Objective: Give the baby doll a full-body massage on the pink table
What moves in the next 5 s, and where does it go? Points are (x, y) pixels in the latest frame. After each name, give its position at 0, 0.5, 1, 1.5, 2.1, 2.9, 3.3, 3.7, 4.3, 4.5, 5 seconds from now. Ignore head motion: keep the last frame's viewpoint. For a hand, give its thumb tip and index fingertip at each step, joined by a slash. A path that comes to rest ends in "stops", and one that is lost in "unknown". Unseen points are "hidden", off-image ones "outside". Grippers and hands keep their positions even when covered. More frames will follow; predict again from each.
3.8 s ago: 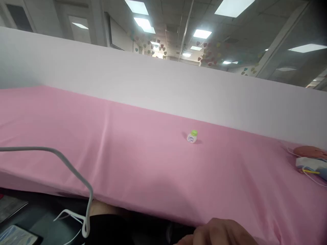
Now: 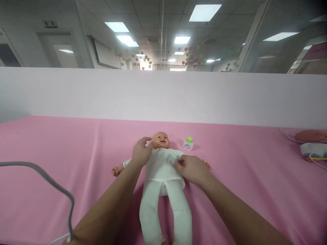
left hand: (154, 142)/(152, 139) (158, 134)/(157, 132) (160, 135)/(158, 132) (156, 136)/(156, 132) (161, 135)/(158, 133) (162, 136)/(158, 133) (158, 134)/(157, 133) (162, 136)/(158, 133) (158, 136)/(157, 133) (158, 136)/(157, 133) (161, 135)/(158, 134)
right hand: (174, 162)/(181, 168) (168, 132)/(167, 131) (163, 135)/(164, 130) (165, 135)/(164, 130) (163, 135)/(164, 131) (162, 136)/(164, 131) (167, 135)/(165, 131) (163, 136)/(165, 131) (166, 136)/(165, 131) (166, 136)/(165, 131) (164, 134)/(165, 132)

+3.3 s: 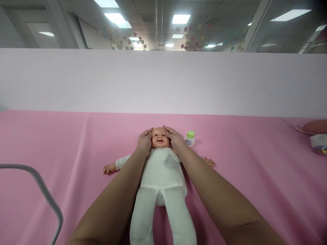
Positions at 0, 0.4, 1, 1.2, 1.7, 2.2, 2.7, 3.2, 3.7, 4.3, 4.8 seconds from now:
left hand: (155, 131)/(154, 129) (159, 133)/(154, 129) (154, 133)/(154, 129) (155, 133)/(154, 129) (158, 132)/(155, 130) (155, 132)/(153, 130) (158, 132)/(154, 130) (155, 135)/(153, 130) (156, 131)/(155, 130) (160, 142)/(154, 128) (161, 142)/(153, 130)
right hand: (165, 132)/(163, 127) (161, 134)/(163, 127) (165, 133)/(163, 127) (164, 133)/(163, 126) (162, 132)/(163, 128) (164, 133)/(163, 127) (162, 131)/(162, 128) (162, 134)/(162, 127) (163, 131)/(162, 128) (161, 141)/(164, 126) (159, 144)/(168, 127)

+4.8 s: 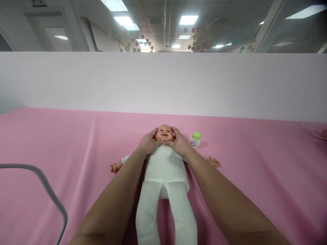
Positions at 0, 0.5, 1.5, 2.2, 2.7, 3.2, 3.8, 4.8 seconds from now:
left hand: (165, 141)/(158, 128) (160, 136)/(157, 130) (161, 138)/(157, 129) (164, 138)/(156, 129) (160, 137)/(157, 130) (159, 134)/(157, 130) (162, 139)/(156, 129) (164, 139)/(155, 129)
right hand: (163, 142)/(172, 126) (168, 138)/(171, 126) (167, 138)/(170, 126) (165, 138)/(170, 126) (168, 137)/(170, 126) (170, 134)/(169, 127) (165, 139)/(170, 127) (163, 141)/(170, 126)

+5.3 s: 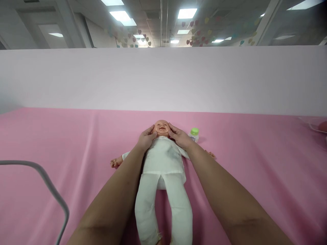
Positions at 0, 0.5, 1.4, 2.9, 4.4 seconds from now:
baby doll in white outfit: (162, 165) (162, 165) (163, 165) (166, 170) (166, 170)
left hand: (158, 131)/(155, 125) (162, 134)/(153, 125) (159, 132)/(155, 126) (163, 120)/(164, 123) unknown
right hand: (167, 131)/(168, 123) (164, 132)/(168, 123) (168, 129)/(167, 123) (196, 127)/(191, 123) (150, 174)/(149, 143)

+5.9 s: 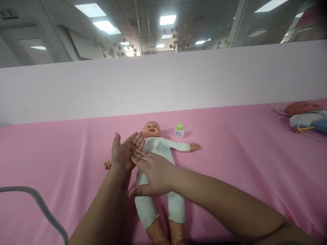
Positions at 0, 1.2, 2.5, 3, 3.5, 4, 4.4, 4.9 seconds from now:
left hand: (118, 133)/(138, 132) (140, 139)/(150, 137) (153, 177)/(161, 163) (147, 149)/(151, 142) (143, 150)/(145, 142) (144, 151)/(146, 143) (145, 152)/(147, 143) (153, 187)/(164, 169)
right hand: (126, 200)/(129, 154) (148, 171)/(147, 146) (161, 157)/(161, 141) (161, 157)/(160, 141) (162, 174)/(153, 157) (156, 165)/(152, 148) (162, 154)/(160, 143) (162, 154)/(161, 143)

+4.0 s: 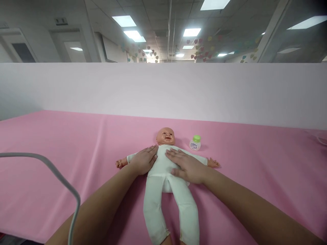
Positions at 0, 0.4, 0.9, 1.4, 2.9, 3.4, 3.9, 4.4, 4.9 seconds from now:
left hand: (157, 156)/(159, 148) (157, 157)/(159, 148) (167, 200)/(179, 182) (161, 154)/(162, 147) (159, 183)/(169, 169) (167, 178)/(177, 173) (168, 155)/(170, 149) (165, 156)/(163, 146) (164, 155)/(163, 147)
right hand: (169, 174)/(165, 154) (176, 163)/(174, 151) (176, 163)/(174, 151) (176, 163)/(174, 151) (176, 168)/(175, 153) (176, 166)/(175, 151) (176, 167)/(176, 151) (176, 178)/(175, 159) (168, 180)/(163, 159)

